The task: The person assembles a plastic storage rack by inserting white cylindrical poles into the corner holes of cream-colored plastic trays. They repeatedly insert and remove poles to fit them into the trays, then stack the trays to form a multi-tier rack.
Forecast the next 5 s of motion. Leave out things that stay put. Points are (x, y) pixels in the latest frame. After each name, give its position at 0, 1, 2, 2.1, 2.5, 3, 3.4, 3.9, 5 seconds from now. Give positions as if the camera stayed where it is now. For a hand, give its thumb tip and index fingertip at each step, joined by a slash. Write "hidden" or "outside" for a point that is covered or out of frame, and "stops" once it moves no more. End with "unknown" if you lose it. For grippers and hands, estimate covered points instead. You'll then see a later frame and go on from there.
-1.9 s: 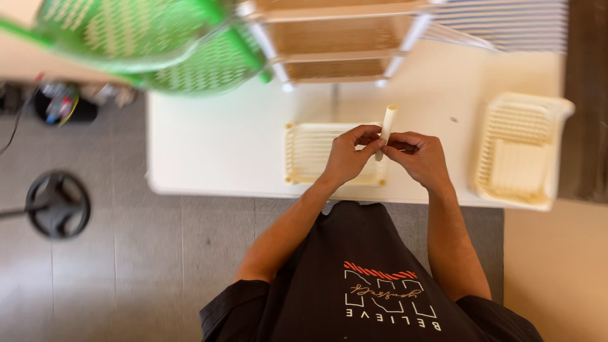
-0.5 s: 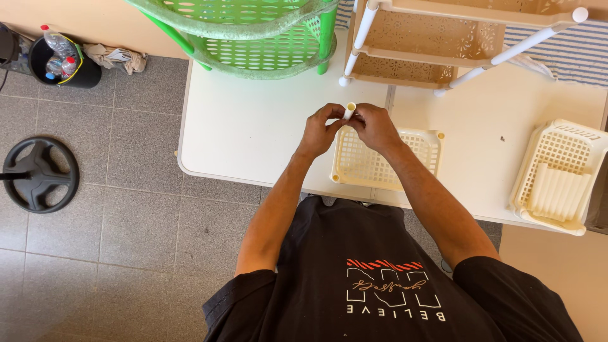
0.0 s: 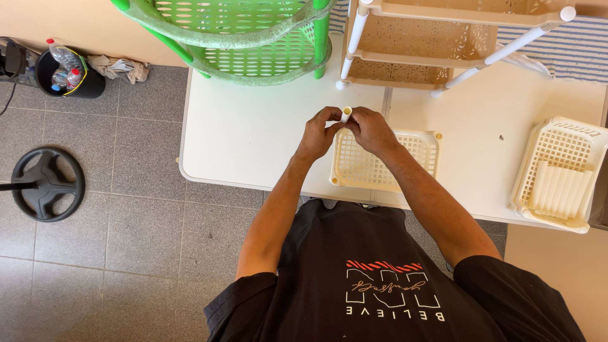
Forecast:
left hand: (341, 124)/(340, 114) (342, 124)/(344, 112) (343, 126)/(337, 111) (341, 130)/(334, 116) (342, 138)/(335, 136) (343, 137)/(336, 137) (342, 137)/(336, 137) (343, 137)/(336, 137) (528, 182)/(525, 181)
right hand: (345, 124)/(348, 120) (345, 127)/(347, 122) (346, 132)/(337, 106) (344, 128)/(339, 109) (345, 126)/(344, 120) (342, 128)/(346, 119) (341, 126)/(346, 117) (340, 128)/(348, 118) (533, 195)/(538, 191)

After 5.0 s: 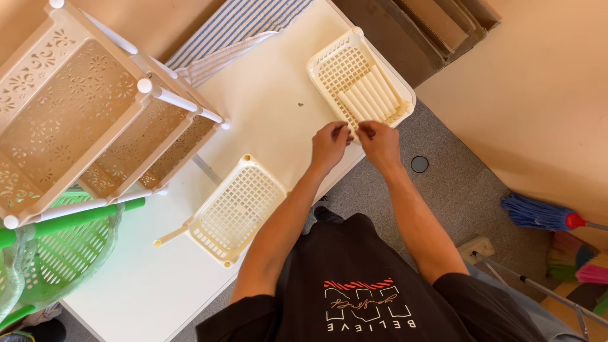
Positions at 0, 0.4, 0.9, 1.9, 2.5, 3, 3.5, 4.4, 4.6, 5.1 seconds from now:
white plastic pole: (351, 109) (347, 106) (333, 114) (232, 206) (291, 190) (289, 194) (292, 194) (290, 200) stops
left hand: (346, 127)/(346, 124) (350, 115)/(351, 118) (325, 120)/(326, 110) (233, 217)/(231, 206) (290, 197)/(286, 187) (287, 200)/(284, 190) (289, 201)/(288, 191) (291, 203)/(286, 197) stops
right hand: (358, 132)/(361, 124) (358, 119)/(358, 118) (329, 124)/(334, 121) (242, 220)/(231, 206) (291, 196)/(286, 188) (289, 199)/(287, 189) (291, 199)/(290, 190) (287, 203)/(286, 193) (283, 203)/(285, 197) (289, 205)/(283, 197)

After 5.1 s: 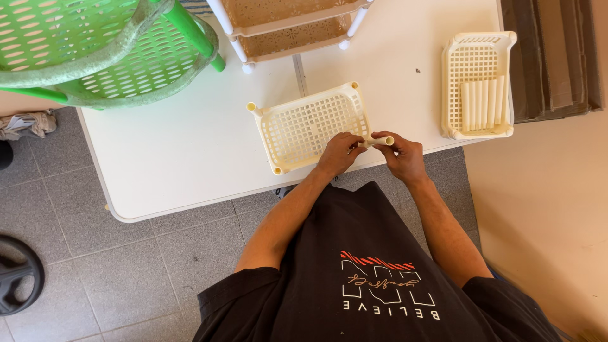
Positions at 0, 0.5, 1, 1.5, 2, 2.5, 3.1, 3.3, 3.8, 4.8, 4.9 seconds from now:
white plastic pole: (465, 106) (465, 106) (465, 106) (465, 106) (470, 96) (487, 89) (311, 135) (290, 145) (282, 151) (266, 174) (266, 174)
left hand: (365, 150)/(362, 142) (365, 150)/(362, 143) (367, 150)/(364, 139) (458, 149)/(461, 143) (454, 115)/(448, 107) (486, 97)/(477, 87) (304, 138)/(306, 129) (283, 150)/(287, 140) (282, 167)/(280, 148) (267, 179)/(261, 172) (267, 179)/(261, 173)
right hand: (375, 145)/(374, 134) (371, 141)/(377, 135) (370, 144)/(382, 128) (458, 123)/(463, 116) (456, 111)/(463, 107) (481, 102)/(490, 91) (323, 143)/(320, 131) (301, 152)/(298, 139) (286, 166)/(283, 148) (267, 181)/(264, 178) (267, 181)/(264, 177)

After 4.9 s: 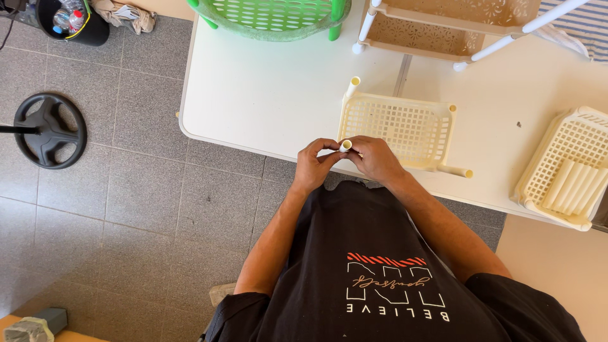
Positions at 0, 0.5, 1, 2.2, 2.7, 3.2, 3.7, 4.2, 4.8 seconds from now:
left hand: (341, 154)/(338, 146) (342, 158)/(341, 148) (337, 161)/(331, 144) (349, 159)/(345, 143) (354, 161)/(349, 151) (352, 161)/(347, 151) stops

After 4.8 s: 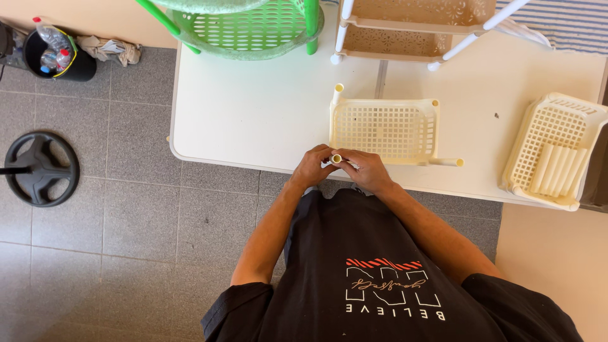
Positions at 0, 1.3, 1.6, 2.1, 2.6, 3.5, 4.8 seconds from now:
white plastic pole: (541, 168) (541, 168) (544, 156) (558, 144) (529, 109) (438, 130) (447, 100)
left hand: (338, 166)/(337, 155) (531, 190)/(530, 186) (535, 166)/(531, 161) (553, 154)/(539, 140) (530, 120)/(525, 105) (435, 143)/(441, 122) (448, 105)/(453, 93)
right hand: (337, 165)/(335, 152) (528, 178)/(536, 169) (542, 165)/(550, 163) (555, 155)/(566, 152) (527, 130)/(548, 121) (432, 146)/(452, 136) (443, 108)/(447, 106)

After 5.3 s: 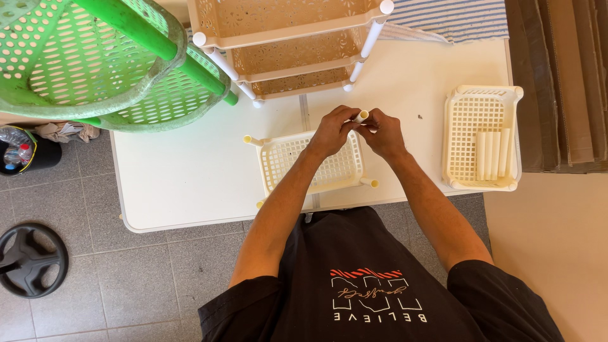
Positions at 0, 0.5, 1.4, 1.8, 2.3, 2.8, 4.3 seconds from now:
left hand: (356, 123)/(360, 113) (362, 124)/(360, 113) (359, 144)/(349, 123) (360, 145)/(349, 123) (360, 145)/(348, 124) (360, 145)/(347, 124) (351, 134)/(346, 124)
right hand: (356, 126)/(364, 122) (359, 126)/(357, 117) (354, 128)/(354, 121) (351, 131)/(356, 115) (353, 128)/(356, 119) (355, 128)/(353, 117) (389, 155)/(396, 142)

